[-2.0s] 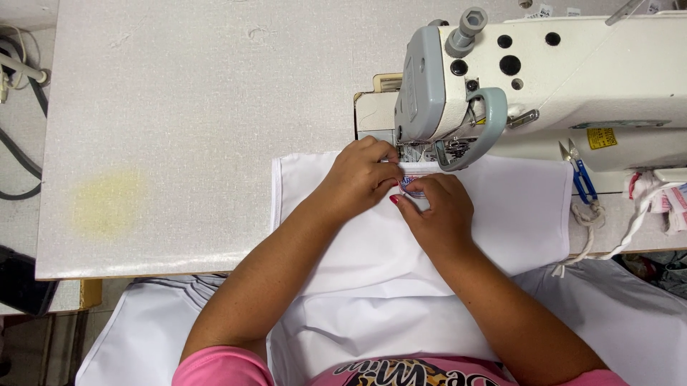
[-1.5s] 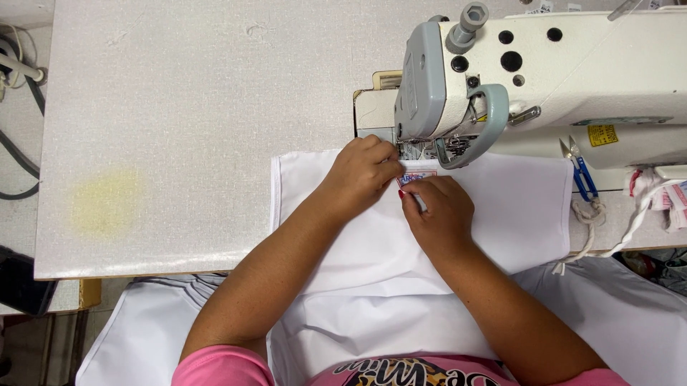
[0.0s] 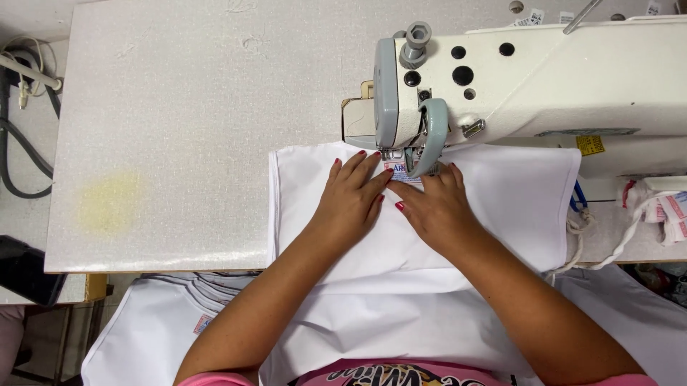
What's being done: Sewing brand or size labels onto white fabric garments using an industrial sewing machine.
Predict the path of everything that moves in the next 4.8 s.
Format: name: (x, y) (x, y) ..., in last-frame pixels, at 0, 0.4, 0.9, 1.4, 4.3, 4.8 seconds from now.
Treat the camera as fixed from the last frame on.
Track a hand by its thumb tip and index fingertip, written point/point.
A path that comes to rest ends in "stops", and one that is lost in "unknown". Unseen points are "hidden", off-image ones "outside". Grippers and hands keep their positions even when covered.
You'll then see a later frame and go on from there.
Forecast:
white fabric garment: (403, 257) (402, 252) (404, 250) (406, 248) (400, 270) (392, 308)
blue thread snips: (579, 195) (579, 195) (579, 195) (579, 195) (579, 195) (562, 178)
red and blue brand label: (398, 169) (398, 162) (403, 164) (408, 162) (397, 195) (382, 239)
left hand: (379, 196)/(390, 173) (379, 188)/(388, 167) (378, 188)/(389, 171) (377, 190)/(391, 178) (366, 233)/(385, 202) (362, 254)/(366, 236)
right hand: (402, 200)/(388, 179) (403, 191)/(388, 173) (464, 203)/(458, 180) (643, 204)/outside unknown

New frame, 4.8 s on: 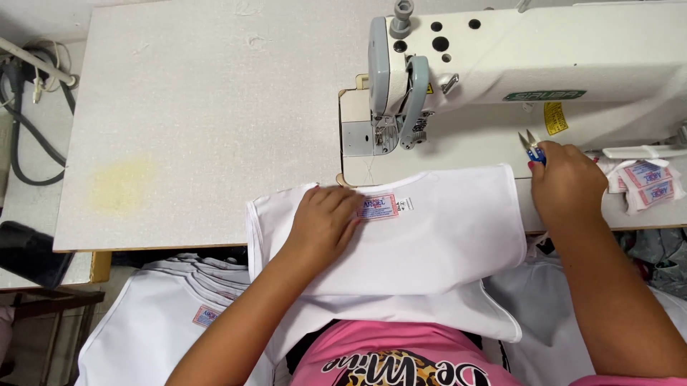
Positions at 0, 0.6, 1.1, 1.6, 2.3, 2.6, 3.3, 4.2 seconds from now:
white fabric garment: (386, 263) (383, 265) (376, 266) (372, 264) (375, 264) (370, 270) stops
blue thread snips: (534, 151) (427, 196) (405, 194) (376, 195) (424, 175) (402, 273) (407, 252) hidden
left hand: (359, 216)/(363, 199) (383, 171)/(379, 175) (376, 163)/(376, 171) (363, 157)/(362, 163) (356, 147)/(358, 151) (360, 157)/(361, 163) (376, 185)/(375, 186) (366, 176)/(364, 176)
right hand: (544, 166)/(543, 145) (430, 195)/(428, 190) (411, 194)/(419, 184) (386, 197)/(396, 197) (432, 188)/(438, 175) (420, 268)/(415, 264) (407, 254)/(408, 255) (373, 192)/(389, 201)

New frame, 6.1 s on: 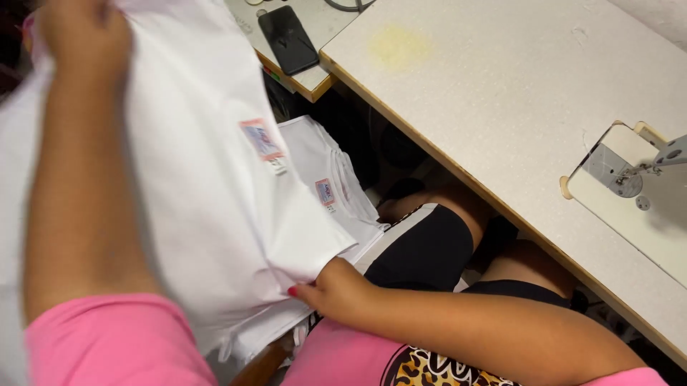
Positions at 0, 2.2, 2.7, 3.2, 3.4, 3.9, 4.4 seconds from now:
white fabric garment: (199, 177) (275, 174) stops
white fabric garment: hidden outside outside (610, 347) (607, 253) (534, 284) (511, 295)
red and blue brand label: (261, 139) hidden (329, 174) stops
right hand: (292, 293)/(293, 275) outside unknown

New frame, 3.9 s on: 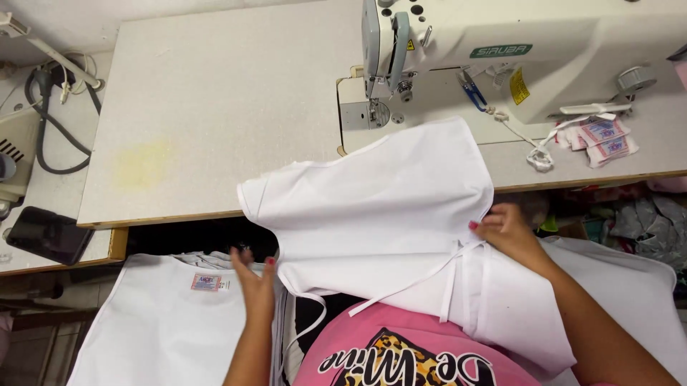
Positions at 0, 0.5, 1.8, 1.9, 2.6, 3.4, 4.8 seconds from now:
white fabric garment: (392, 225) (393, 242) (360, 189) (358, 185) (354, 174) stops
red and blue brand label: hidden hidden hidden hidden (611, 125) (406, 145) (372, 154)
left hand: (273, 258)/(235, 249) (276, 236)/(271, 229) (359, 149)/(340, 120) (359, 143)/(341, 114) (387, 233)/(391, 221) (394, 163)/(389, 162) (373, 160)/(375, 159)
right hand: (477, 231)/(498, 209) (463, 209)/(468, 199) (397, 153)/(400, 122) (396, 144)/(399, 115) (618, 136)/(620, 137) (437, 155)/(447, 140) (385, 168)/(380, 163)

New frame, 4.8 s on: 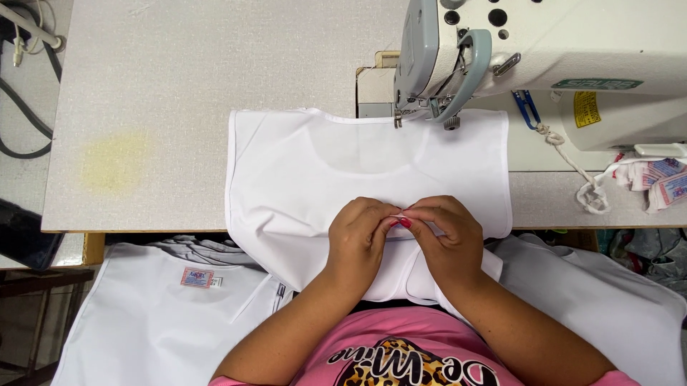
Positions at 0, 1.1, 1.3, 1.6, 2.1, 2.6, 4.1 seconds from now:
white fabric garment: (365, 198) (376, 203) (377, 204) (383, 205) (384, 195) (381, 203) (381, 203)
red and blue brand label: (399, 218) (373, 141) (372, 145) (382, 145) (380, 132) stops
left hand: (396, 211)/(400, 209) (365, 156)/(364, 139) (370, 176)/(366, 149) (379, 178)/(375, 148) (378, 166)/(375, 135) (405, 219)/(407, 185) (416, 258)/(397, 214)
right hand: (409, 216)/(404, 210) (404, 157)/(386, 148) (403, 164)/(386, 152) (407, 172)/(396, 151) (407, 157)/(399, 136) (504, 88)/(506, 99) (430, 238)/(420, 234)

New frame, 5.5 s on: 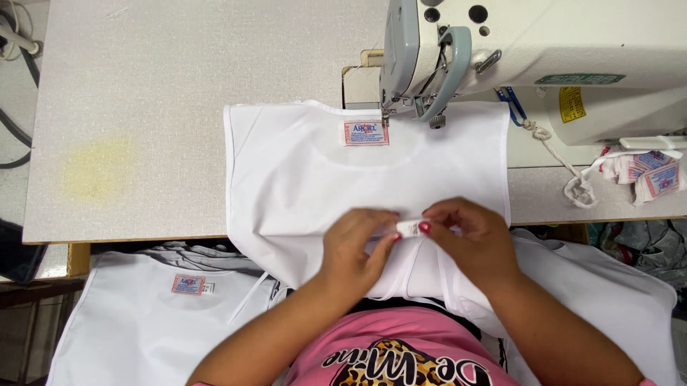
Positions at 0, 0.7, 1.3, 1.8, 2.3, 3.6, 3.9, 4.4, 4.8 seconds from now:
red and blue brand label: (366, 133) (366, 133) (366, 133) (366, 133) (363, 126) (372, 125) (372, 125) (372, 125) (378, 122)
small white size tag: (410, 228) (398, 137) (397, 132) (397, 132) (397, 132) (397, 132) (397, 132) (397, 132) hidden
left hand: (400, 230)/(399, 220) (384, 171)/(382, 141) (381, 174)/(382, 146) (375, 93)/(378, 87) (367, 148)/(368, 146) (339, 53)/(343, 49) (315, 71)/(311, 23) (372, 110)/(370, 114) (367, 140)/(375, 137)
right hand: (425, 224)/(426, 212) (402, 130)/(407, 120) (569, 140)/(563, 137) (480, 162)/(475, 160) (394, 138)/(379, 113) (399, 145)/(382, 127) (400, 145)/(383, 127) (397, 148)/(381, 132) (395, 148)/(381, 130)

